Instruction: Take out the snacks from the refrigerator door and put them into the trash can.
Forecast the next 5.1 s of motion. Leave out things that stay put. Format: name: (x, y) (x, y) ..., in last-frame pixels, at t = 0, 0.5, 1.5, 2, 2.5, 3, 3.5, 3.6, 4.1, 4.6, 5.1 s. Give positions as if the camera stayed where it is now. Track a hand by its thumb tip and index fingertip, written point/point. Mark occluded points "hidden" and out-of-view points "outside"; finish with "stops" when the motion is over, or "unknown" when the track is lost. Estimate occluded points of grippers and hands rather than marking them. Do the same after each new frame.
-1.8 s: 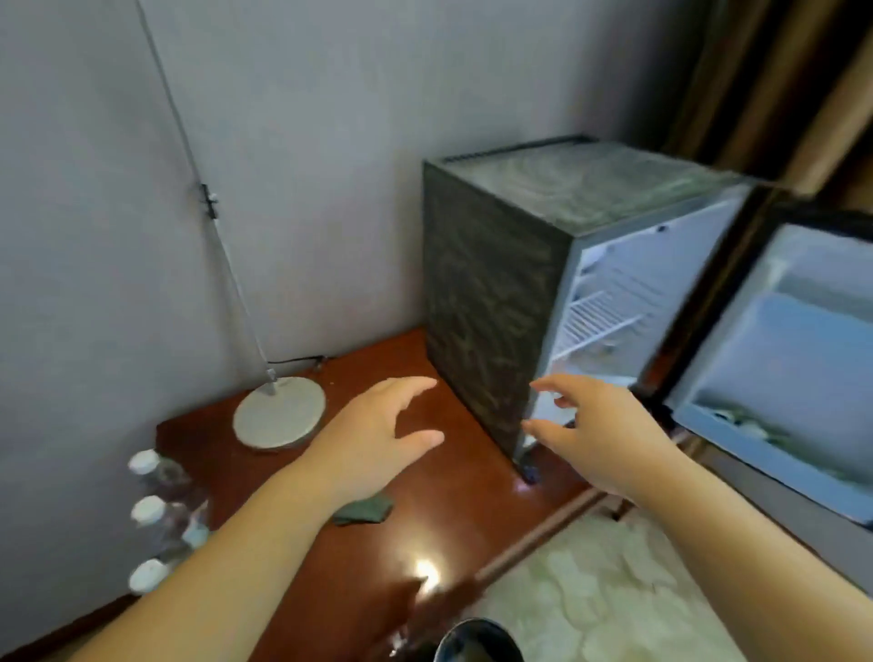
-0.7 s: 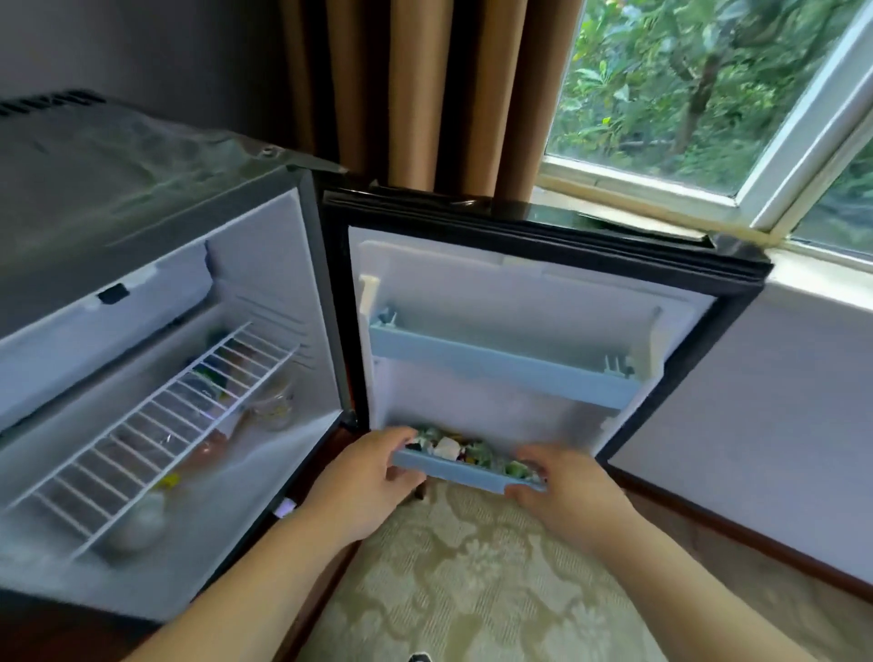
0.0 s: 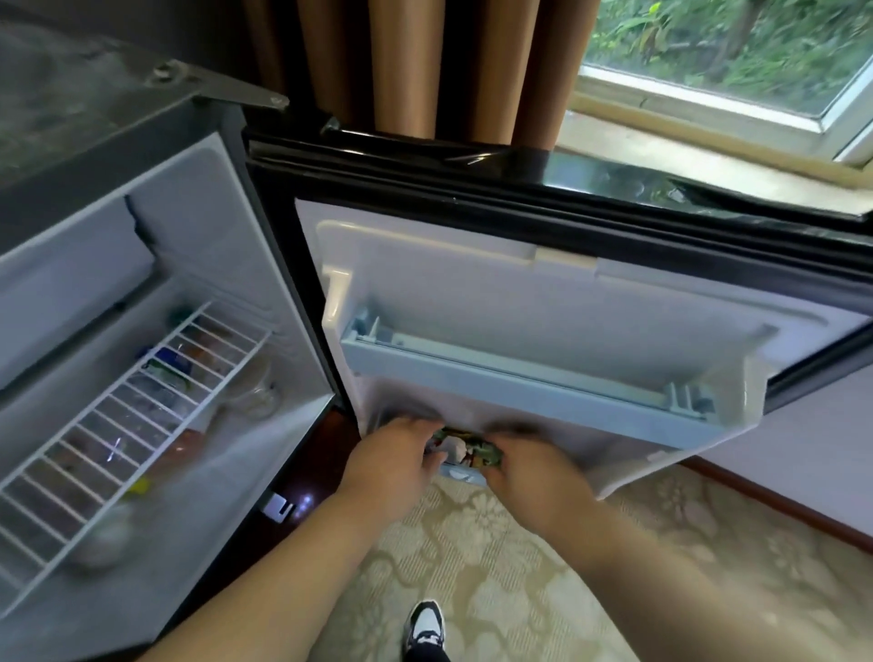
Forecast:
small white wrapper: (453, 449) (452, 451) (380, 546) outside outside outside hidden hidden hidden hidden hidden
green and white candy wrapper: (483, 452) (485, 454) (451, 516) outside outside outside hidden hidden hidden hidden hidden
left hand: (443, 445)/(446, 413) (452, 443)/(456, 438) (367, 533)/(370, 538) outside outside outside outside outside outside (451, 540)/(439, 489) (448, 432)/(449, 403)
right hand: (484, 455)/(479, 446) (481, 453)/(486, 452) (465, 518)/(462, 509) outside outside outside outside outside outside/(522, 613) (562, 517)/(558, 481) (542, 469)/(544, 449)

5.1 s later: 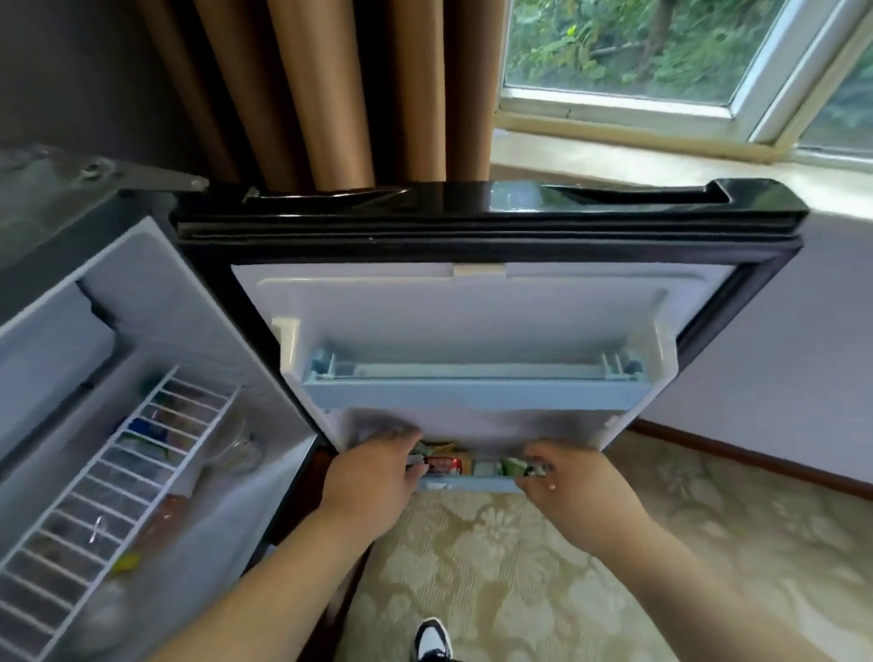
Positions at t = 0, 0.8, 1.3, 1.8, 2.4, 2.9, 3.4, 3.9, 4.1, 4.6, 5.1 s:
red and tan snack packet: (445, 465) (460, 456) (465, 462) (469, 457) (457, 433) (455, 422) (432, 452) outside outside outside hidden
green and white candy wrapper: (517, 467) (508, 455) (499, 458) (499, 454) (497, 437) (501, 433) (500, 447) outside outside outside hidden
left hand: (425, 454)/(424, 425) (457, 447)/(455, 450) (460, 449)/(457, 457) (463, 441)/(458, 451) (444, 424)/(442, 424) (440, 424)/(441, 426) (415, 457)/(421, 462) outside outside outside outside
right hand: (519, 474)/(520, 454) (514, 449)/(506, 445) (516, 451)/(506, 447) (519, 455)/(513, 447) (519, 444)/(514, 438) (523, 439)/(520, 435) (528, 451)/(523, 450) outside outside outside outside

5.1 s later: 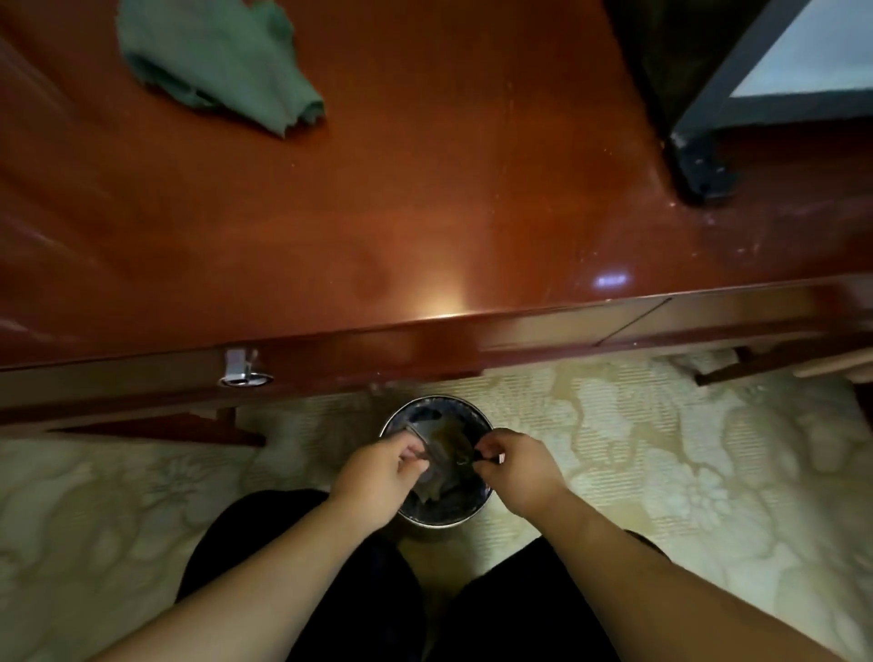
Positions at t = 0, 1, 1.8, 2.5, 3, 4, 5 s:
green and white candy wrapper: outside outside outside outside outside outside (481, 536)
yellow wrapped candy: outside outside outside outside outside hidden (683, 547)

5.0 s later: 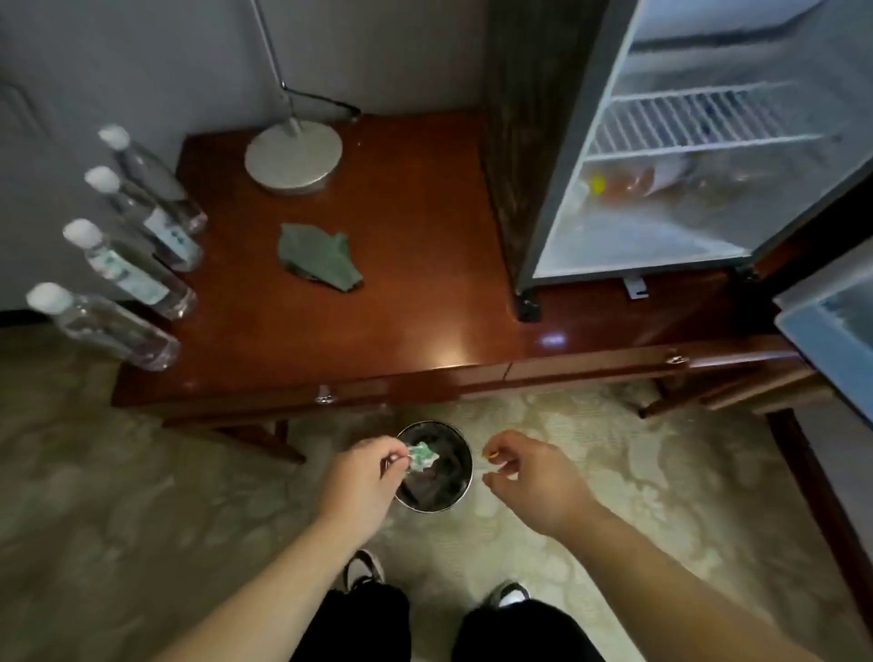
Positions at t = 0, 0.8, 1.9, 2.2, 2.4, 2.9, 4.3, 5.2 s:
left hand: (404, 460)/(409, 457) (401, 490)/(400, 458) outside outside outside (872, 391)/(869, 375) (835, 356)/(830, 360) outside
right hand: (487, 478)/(485, 457) (458, 485)/(464, 452) outside outside outside outside outside outside

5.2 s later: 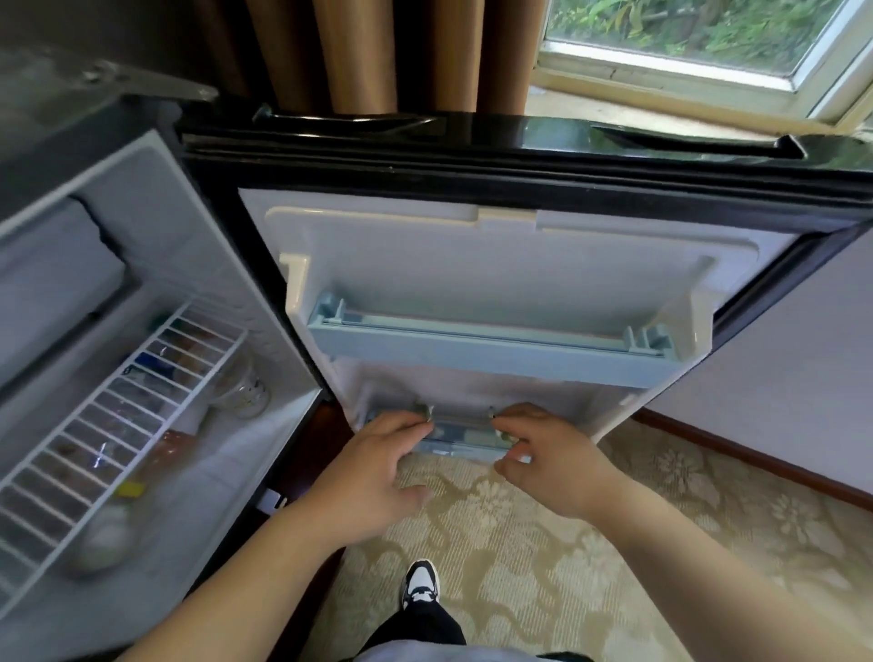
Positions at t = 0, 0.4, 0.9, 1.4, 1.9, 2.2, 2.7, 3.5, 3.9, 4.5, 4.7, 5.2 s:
small green wrapper scrap: (426, 411) (348, 558) outside outside hidden hidden hidden hidden hidden hidden hidden hidden
small green and white wrapper scrap: (495, 422) (452, 508) outside outside hidden hidden hidden hidden hidden hidden hidden hidden
left hand: (434, 485)/(432, 412) (398, 650)/(363, 556) outside outside outside outside (426, 563)/(412, 499) (451, 437)/(445, 401) (447, 452)/(436, 432) (455, 447)/(448, 429) (460, 449)/(440, 439) (462, 439)/(440, 439)
right hand: (501, 458)/(490, 421) (477, 567)/(447, 520) outside outside outside outside (525, 509)/(514, 458) (487, 464)/(488, 422) (484, 469)/(488, 453) (501, 476)/(493, 436) (503, 471)/(496, 432) (512, 476)/(499, 438)

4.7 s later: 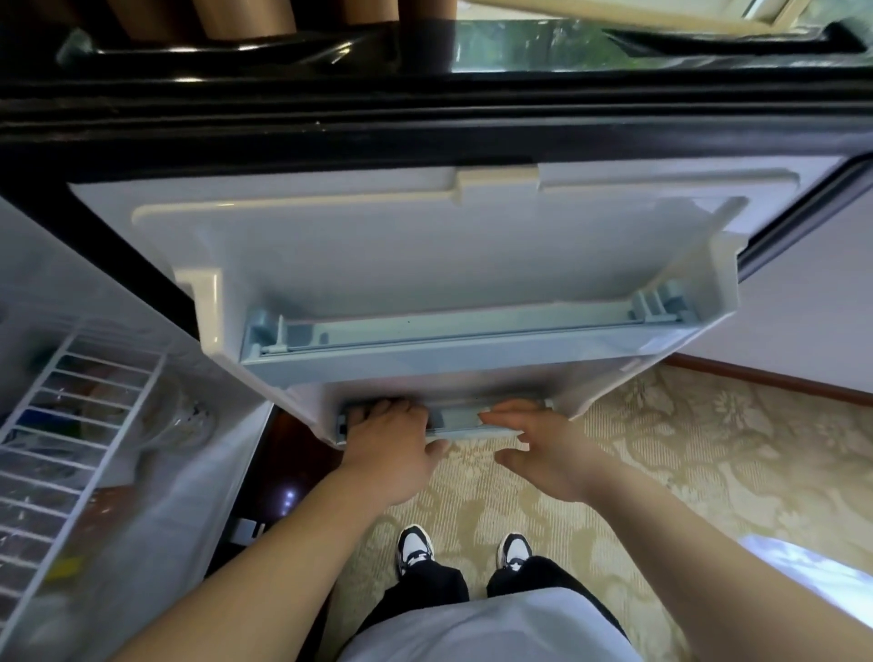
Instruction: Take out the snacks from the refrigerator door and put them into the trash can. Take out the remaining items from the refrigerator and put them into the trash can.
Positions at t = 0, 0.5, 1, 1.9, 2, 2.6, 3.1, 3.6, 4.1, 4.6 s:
thin white wrapped straw: (462, 426) (462, 426) (464, 433) (461, 432) (454, 449) outside outside outside hidden hidden
left hand: (447, 436)/(423, 426) (448, 426)/(423, 428) (451, 426)/(425, 446) (444, 457)/(445, 450) (440, 489)/(444, 479) outside outside outside outside outside
right hand: (497, 450)/(482, 409) (507, 454)/(487, 417) (503, 459)/(485, 418) (502, 437)/(488, 424) (498, 455)/(486, 449) outside outside outside outside outside

